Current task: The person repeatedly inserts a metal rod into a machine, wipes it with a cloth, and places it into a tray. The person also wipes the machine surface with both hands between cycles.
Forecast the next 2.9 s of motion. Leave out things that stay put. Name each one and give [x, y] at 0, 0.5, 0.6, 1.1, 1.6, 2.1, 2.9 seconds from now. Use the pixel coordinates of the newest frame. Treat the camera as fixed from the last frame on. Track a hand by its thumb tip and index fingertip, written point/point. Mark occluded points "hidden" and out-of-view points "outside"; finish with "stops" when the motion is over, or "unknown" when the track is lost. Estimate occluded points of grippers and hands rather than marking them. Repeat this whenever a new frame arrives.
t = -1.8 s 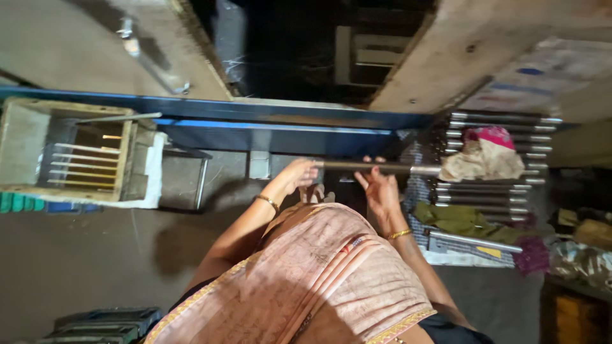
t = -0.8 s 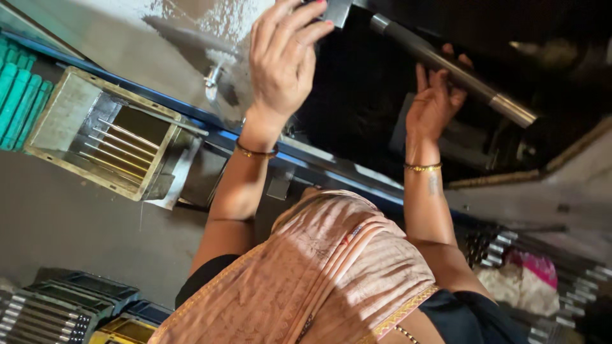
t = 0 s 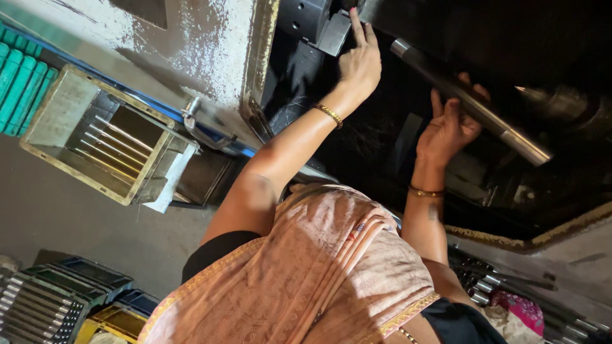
dark metal rod with shiny ends: [471, 101] [471, 98] [468, 95] [443, 64] [434, 57] [426, 54] [427, 53]
left hand: [370, 56]/[365, 21] [377, 68]/[376, 61] [370, 75]/[374, 68] [323, 74]/[334, 64] [285, 58]/[287, 22] [290, 64]/[292, 35] [290, 69]/[292, 46]
right hand: [450, 97]/[476, 85] [450, 94]/[477, 82] [446, 93]/[473, 79] [432, 68]/[453, 49] [432, 59]/[446, 43] [428, 56]/[434, 42] [426, 56]/[432, 43]

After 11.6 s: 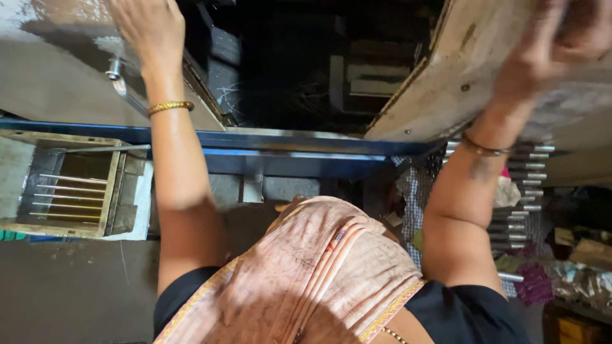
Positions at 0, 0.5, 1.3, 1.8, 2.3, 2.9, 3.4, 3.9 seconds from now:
sliding machine door with metal handle: [76, 67] [76, 67] [78, 94] [100, 84] [174, 64] [234, 61] [226, 79] [226, 79]
right hand: outside/[555, 2] outside [459, 31]/[467, 21] [444, 27]/[454, 15] [441, 33]/[450, 22] [451, 52]/[466, 27] [455, 44]/[471, 28] [380, 139]/[400, 123]

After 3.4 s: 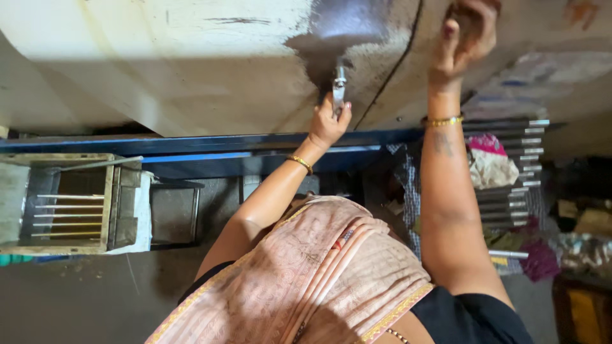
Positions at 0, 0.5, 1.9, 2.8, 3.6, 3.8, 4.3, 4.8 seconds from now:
pink and cream cloth: [490, 162] [490, 162] [503, 179] [481, 196] [476, 196] [474, 200] [438, 196] [444, 206]
left hand: [350, 103]/[342, 98] [346, 99]/[339, 87] [328, 126]/[300, 110] [444, 168]/[455, 160] [440, 168]/[448, 166] [438, 169]/[450, 172] [403, 176]/[411, 184] [407, 189]/[413, 193]
right hand: [449, 22]/[464, 4] [377, 129]/[397, 110] [497, 174]/[506, 163] [483, 206]/[482, 174] [450, 185]/[451, 172] [451, 199]/[448, 186] [454, 240]/[449, 247] [440, 237]/[433, 243]

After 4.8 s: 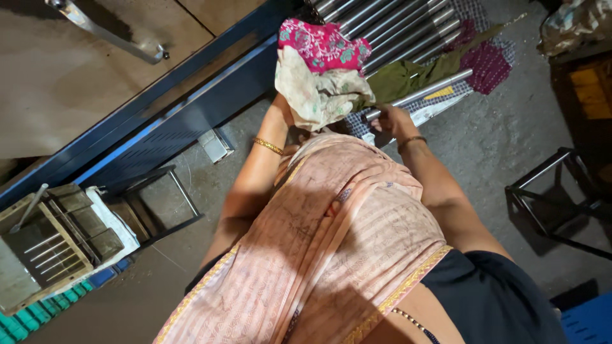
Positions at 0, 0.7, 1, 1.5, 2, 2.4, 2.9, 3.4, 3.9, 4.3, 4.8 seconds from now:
pink and cream cloth: [321, 73] [324, 57] [364, 49] [222, 25] [206, 19] outside [217, 28] [267, 76] [327, 101] [324, 76] [317, 80]
polished hollow steel rod: [419, 95] [444, 38] [297, 19] [245, 50] [239, 65] [248, 53] outside [272, 28] [253, 44] [287, 20] [267, 64]
left hand: [304, 71]/[315, 71] [329, 56]/[335, 51] [360, 27]/[362, 12] outside outside outside outside [360, 21]/[361, 1] [403, 60]/[396, 31] [377, 73]/[364, 1] [254, 8]/[271, 26]
right hand: [376, 100]/[374, 109] [397, 107]/[398, 99] [371, 82]/[378, 55] [363, 102]/[362, 92] [372, 110]/[370, 98] [378, 86]/[384, 65] [380, 73]/[394, 58] [465, 12]/outside [427, 58]/outside [368, 96]/[363, 36] [351, 100]/[355, 67]

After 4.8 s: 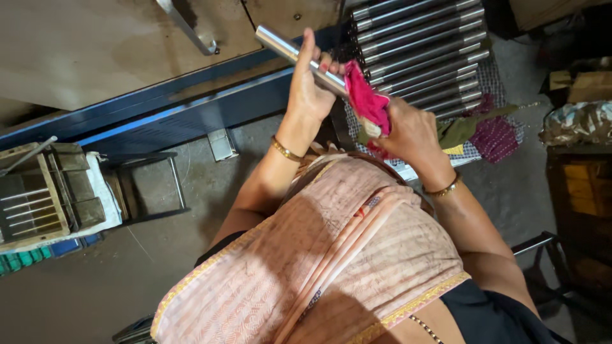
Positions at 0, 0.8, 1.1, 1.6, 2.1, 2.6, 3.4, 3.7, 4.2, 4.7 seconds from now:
pink and cream cloth: [368, 103] [391, 107] [419, 137] [442, 85] [451, 49] [471, 51] stops
polished hollow steel rod: [330, 79] [316, 83] [270, 73] [300, 94] [323, 94] [350, 88] [426, 79] [495, 46] [504, 78] [426, 77]
cleaning stick with olive green rag: [456, 129] [456, 129] [456, 129] [456, 129] [456, 129] [467, 131] [512, 117] [487, 110] [473, 143] [412, 131]
left hand: [308, 32]/[318, 51] [295, 42]/[296, 66] [263, 49]/[264, 57] [302, 75]/[295, 88] [327, 75]/[319, 86] [361, 73]/[349, 85] [457, 79]/[446, 78] [521, 66]/[538, 32] [517, 104]/[528, 85] [454, 95]/[459, 81]
right hand: [371, 134]/[382, 105] [370, 137]/[384, 111] [406, 126]/[401, 122] [453, 66]/[441, 77] [458, 52]/[475, 57] [477, 121]/[497, 129] [484, 119]/[504, 114] [448, 127]/[466, 116] [484, 121]/[522, 74] [389, 138]/[388, 135]

